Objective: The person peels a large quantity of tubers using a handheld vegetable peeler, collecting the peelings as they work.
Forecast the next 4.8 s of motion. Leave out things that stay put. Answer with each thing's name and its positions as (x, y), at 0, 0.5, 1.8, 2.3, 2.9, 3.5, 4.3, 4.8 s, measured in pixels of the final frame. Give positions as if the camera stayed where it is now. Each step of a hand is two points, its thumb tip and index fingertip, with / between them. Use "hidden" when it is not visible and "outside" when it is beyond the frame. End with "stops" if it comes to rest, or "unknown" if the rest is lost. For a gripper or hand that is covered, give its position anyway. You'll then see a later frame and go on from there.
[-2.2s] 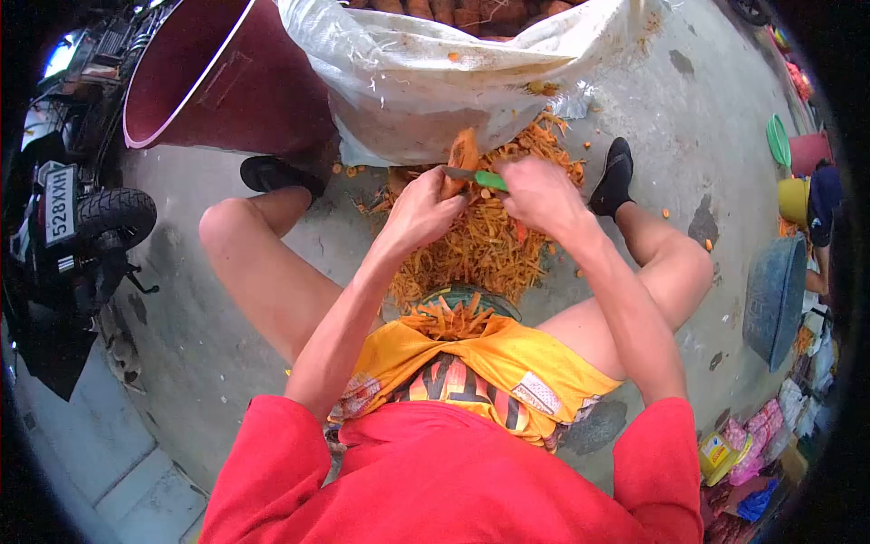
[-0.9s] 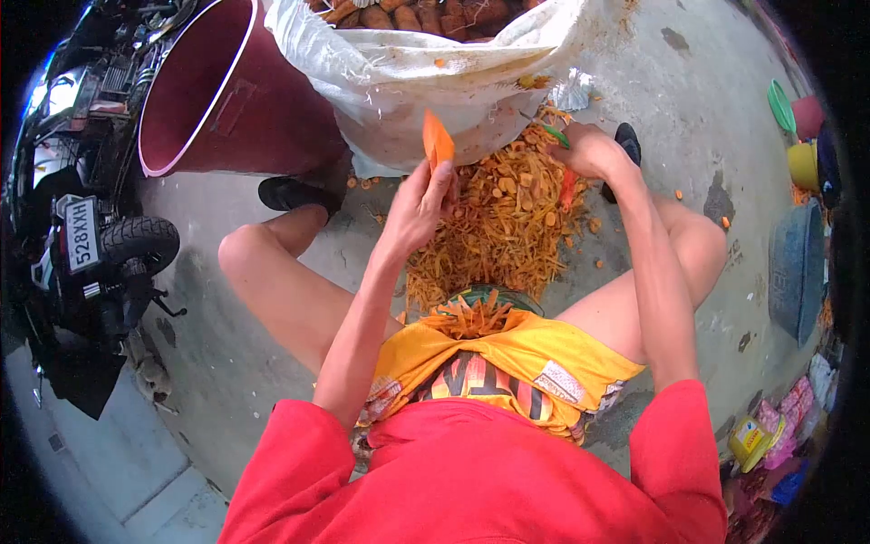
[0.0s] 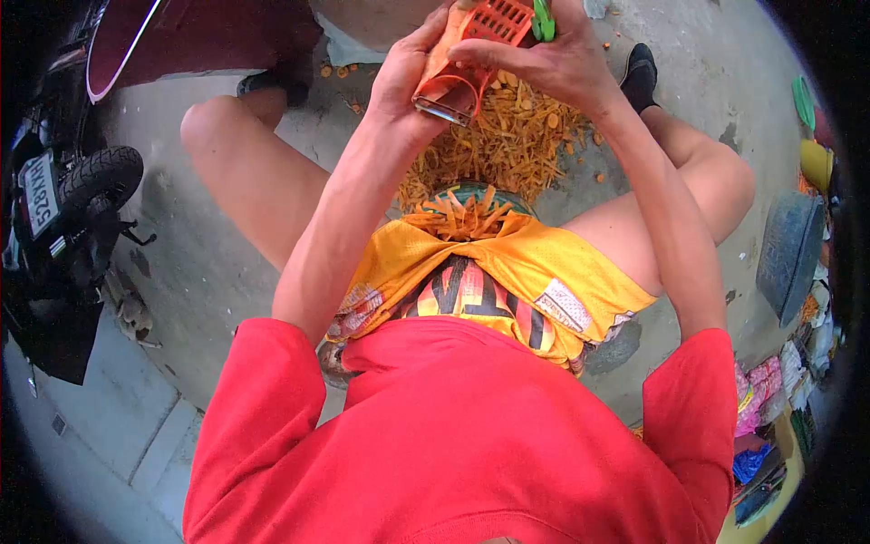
green utility knife: (542, 19) (550, 0) outside (601, 2) (589, 1) outside outside outside
orange plastic peeler: (478, 48) (499, 15) outside outside outside outside outside outside
long tapered carrot: (440, 54) (446, 65) (459, 76) (456, 68) (450, 76) (449, 73) (442, 71) (444, 62)
left hand: (432, 15)/(475, 7) (439, 16)/(460, 4) (450, 20)/(471, 25) (454, 13)/(479, 14) (453, 5)/(480, 12) (449, 5)/(476, 14) (435, 3)/(468, 12) (424, 4)/(457, 0)
right hand: (465, 45)/outside (476, 9)/outside outside outside outside outside (469, 18)/outside outside

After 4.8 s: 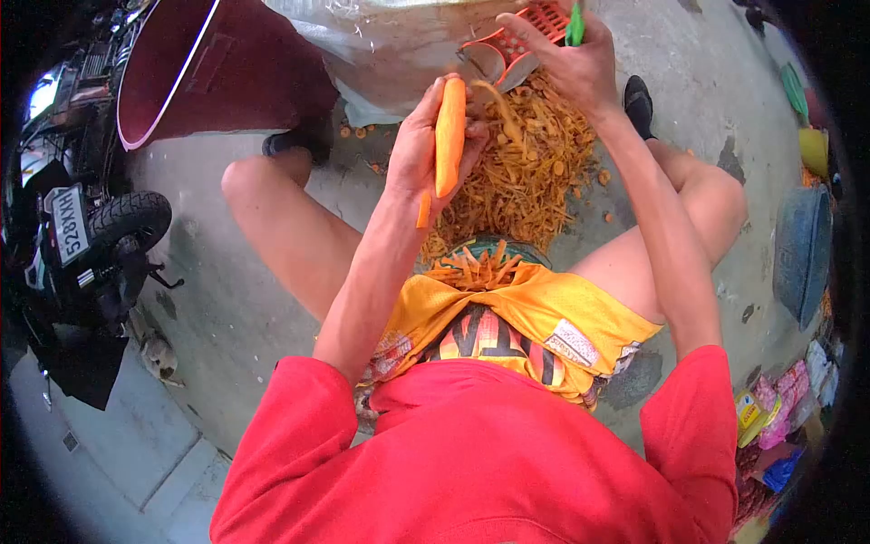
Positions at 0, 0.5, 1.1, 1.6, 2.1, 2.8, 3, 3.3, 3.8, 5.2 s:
green utility knife: (575, 26) (545, 68) (572, 25) (587, 30) (546, 42) (526, 91) (525, 79) (510, 88) (533, 89) (490, 75)
orange plastic peeler: (519, 38) (495, 81) (517, 38) (531, 41) (530, 79) (534, 134) (531, 131) (510, 136) (543, 144) (425, 66)
long tapered carrot: (450, 136) (451, 132) (451, 133) (460, 138) (477, 143) (459, 100) (430, 84) (450, 94) (440, 95) (441, 111)
left hand: (429, 83)/(456, 78) (441, 80)/(465, 74) (434, 82)/(466, 84) (440, 89)/(473, 86) (473, 116)/(490, 124) (467, 106)/(467, 96) (431, 92)/(418, 79) (461, 116)/(458, 95) (467, 113)/(459, 88) (411, 73)/(454, 88)
right hand: (513, 17)/(518, 7) (468, 88)/(477, 61) (505, 33)/(512, 14) (510, 35)/(519, 17) (522, 68)/(530, 52) (514, 111)/(530, 103) (520, 105)/(530, 94) (495, 111)/(503, 97) (523, 114)/(536, 106) (479, 60)/(473, 76)

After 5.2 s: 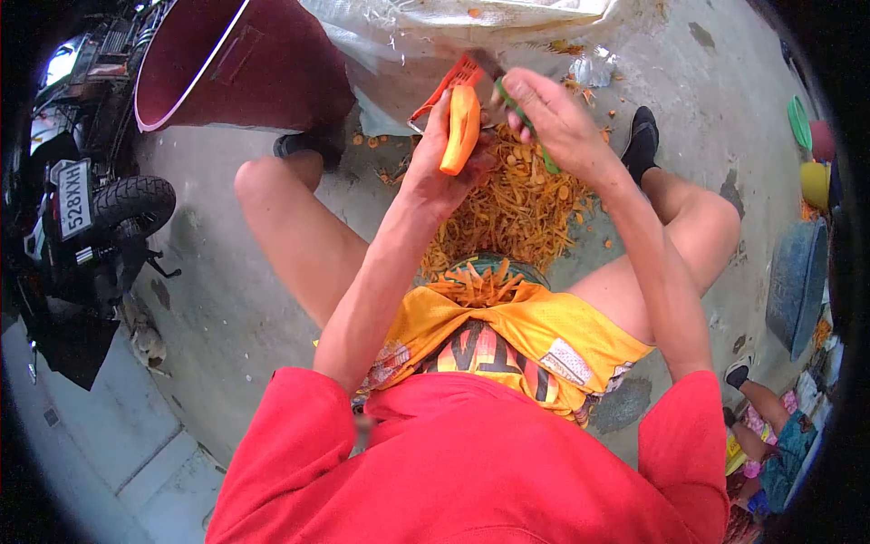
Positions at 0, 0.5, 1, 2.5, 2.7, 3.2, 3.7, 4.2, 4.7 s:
green utility knife: (511, 99) (492, 129) (477, 162) (673, 347) (657, 337) (768, 244) (621, 24) (720, 60) (737, 77)
orange plastic peeler: (450, 84) (435, 86) (433, 85) (181, 53) (181, 54) (418, 85) (536, 54) (658, 32) (677, 44)
left hand: (435, 90)/(475, 108) (431, 92)/(468, 102) (426, 95)/(462, 99) (190, 56)/(171, 76) (194, 57)/(172, 77) (411, 110)/(427, 119) (538, 82)/(548, 105) outside outside
right hand: (504, 85)/(494, 98) (455, 182)/(493, 128) (445, 181)/(482, 174) (672, 331)/(665, 336) (655, 323)/(650, 327) (762, 221)/(758, 195) (578, 32)/(558, 20) (689, 46)/(683, 27) (706, 60)/(701, 44)

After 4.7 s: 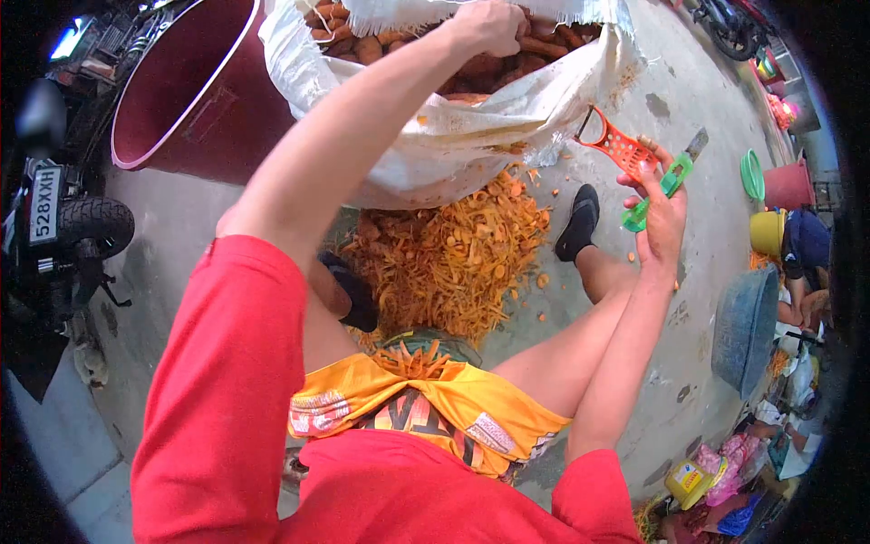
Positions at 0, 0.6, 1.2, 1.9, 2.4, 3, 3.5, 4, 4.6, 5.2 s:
green utility knife: (674, 175) (660, 166) (657, 169) (655, 168) (531, 209) (471, 235) (532, 192) (529, 210) (555, 181) (571, 177)
orange plastic peeler: (618, 147) (605, 152) (604, 155) (602, 156) (492, 229) (460, 263) (517, 234) (472, 233) (503, 188) (508, 180)
short thick carrot: hidden hidden hidden (461, 61) (429, 172) (433, 219) (409, 219) (446, 250) (430, 257) (424, 247)
left hand: (517, 42)/(514, 32) (428, 79)/(435, 56) (465, 74)/(449, 50) (462, 75)/(451, 46) (437, 184)/(440, 145) (449, 234)/(430, 212) (410, 233)/(412, 190) (443, 291)/(457, 216) (424, 303)/(434, 220) (419, 302)/(431, 211)
right hand: (645, 162)/(644, 144) (634, 151)/(630, 141) (632, 154)/(628, 144) (630, 154)/(627, 145) (510, 205)/(508, 200) (472, 244)/(470, 236) (511, 207)/(528, 206) (461, 218)/(476, 196) (485, 184)/(495, 168) (501, 165)/(512, 146)

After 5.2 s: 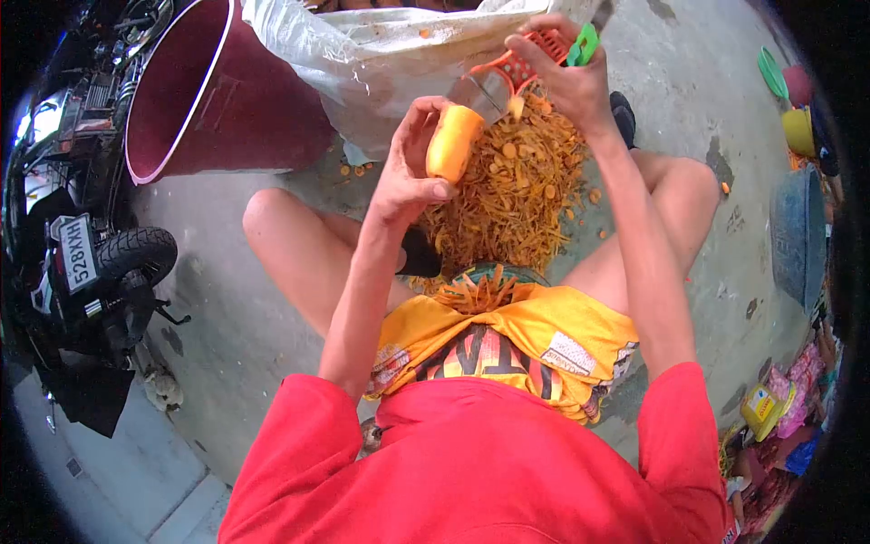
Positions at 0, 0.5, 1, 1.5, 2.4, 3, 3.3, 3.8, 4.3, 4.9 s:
green utility knife: (585, 46) (589, 45) (571, 58) (561, 78) (574, 52) (576, 53) (579, 46) (566, 67) (588, 51) (471, 116)
orange plastic peeler: (522, 63) (526, 60) (513, 75) (496, 109) (512, 72) (512, 75) (515, 67) (497, 102) (518, 72) (485, 159)
short thick carrot: (454, 144) (459, 143) (463, 146) (462, 136) (464, 149) (461, 152) (461, 150) (461, 139) (458, 129) (421, 118)
left hand: (461, 201)/(453, 110) (462, 196)/(451, 102) (465, 205)/(463, 106) (474, 194)/(453, 102) (467, 201)/(456, 108) (462, 212)/(455, 113) (460, 210)/(448, 111) (467, 190)/(451, 96) (471, 187)/(447, 97) (439, 123)/(430, 113)
right hand: (510, 49)/(515, 31) (507, 57)/(516, 34) (494, 75)/(502, 47) (479, 97)/(490, 68) (494, 69)/(502, 47) (492, 69)/(503, 49) (495, 63)/(506, 42) (482, 80)/(491, 52) (503, 50)/(513, 32) (462, 133)/(470, 116)

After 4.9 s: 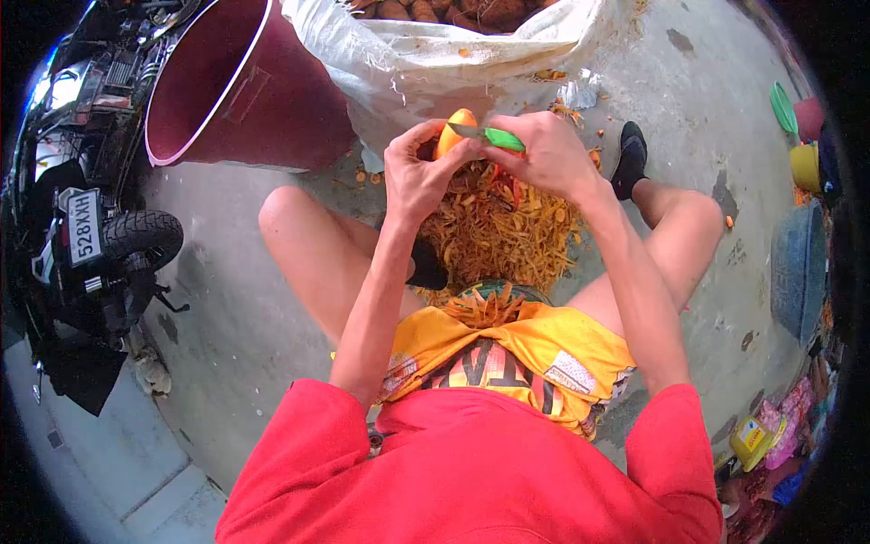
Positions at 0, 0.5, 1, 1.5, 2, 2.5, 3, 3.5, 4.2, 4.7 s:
green utility knife: (500, 137) (524, 134) (522, 133) (518, 125) (507, 125) (532, 113) (520, 138) (512, 138) (548, 128) (539, 140)
orange plastic peeler: (510, 180) (544, 192) (541, 188) (543, 183) (533, 181) (531, 163) (522, 182) (521, 183) (556, 178) (495, 167)
short thick carrot: (455, 135) (444, 180) (205, 79) hidden hidden hidden hidden hidden hidden hidden
medium carrot with rounded tip: hidden hidden hidden hidden (442, 1) (425, 91) (473, 138) (466, 139) (454, 158) (475, 190)
left hand: (471, 140)/(462, 130) (460, 203)/(446, 181) (258, 53)/(278, 37) (446, 6)/outside (454, 18)/(419, 4) (418, 71)/(439, 75) (491, 153)/(462, 132) (480, 155)/(457, 139) (462, 151)/(457, 119) (465, 142)/(490, 144)
right hand: (490, 153)/(499, 137) (533, 165)/(541, 143) (525, 163)/(539, 145) (527, 154)/(541, 136) (526, 150)/(532, 131) (527, 140)/(536, 125) (516, 156)/(513, 139) (511, 149)/(513, 141) (549, 152)/(554, 138) (486, 162)/(493, 131)

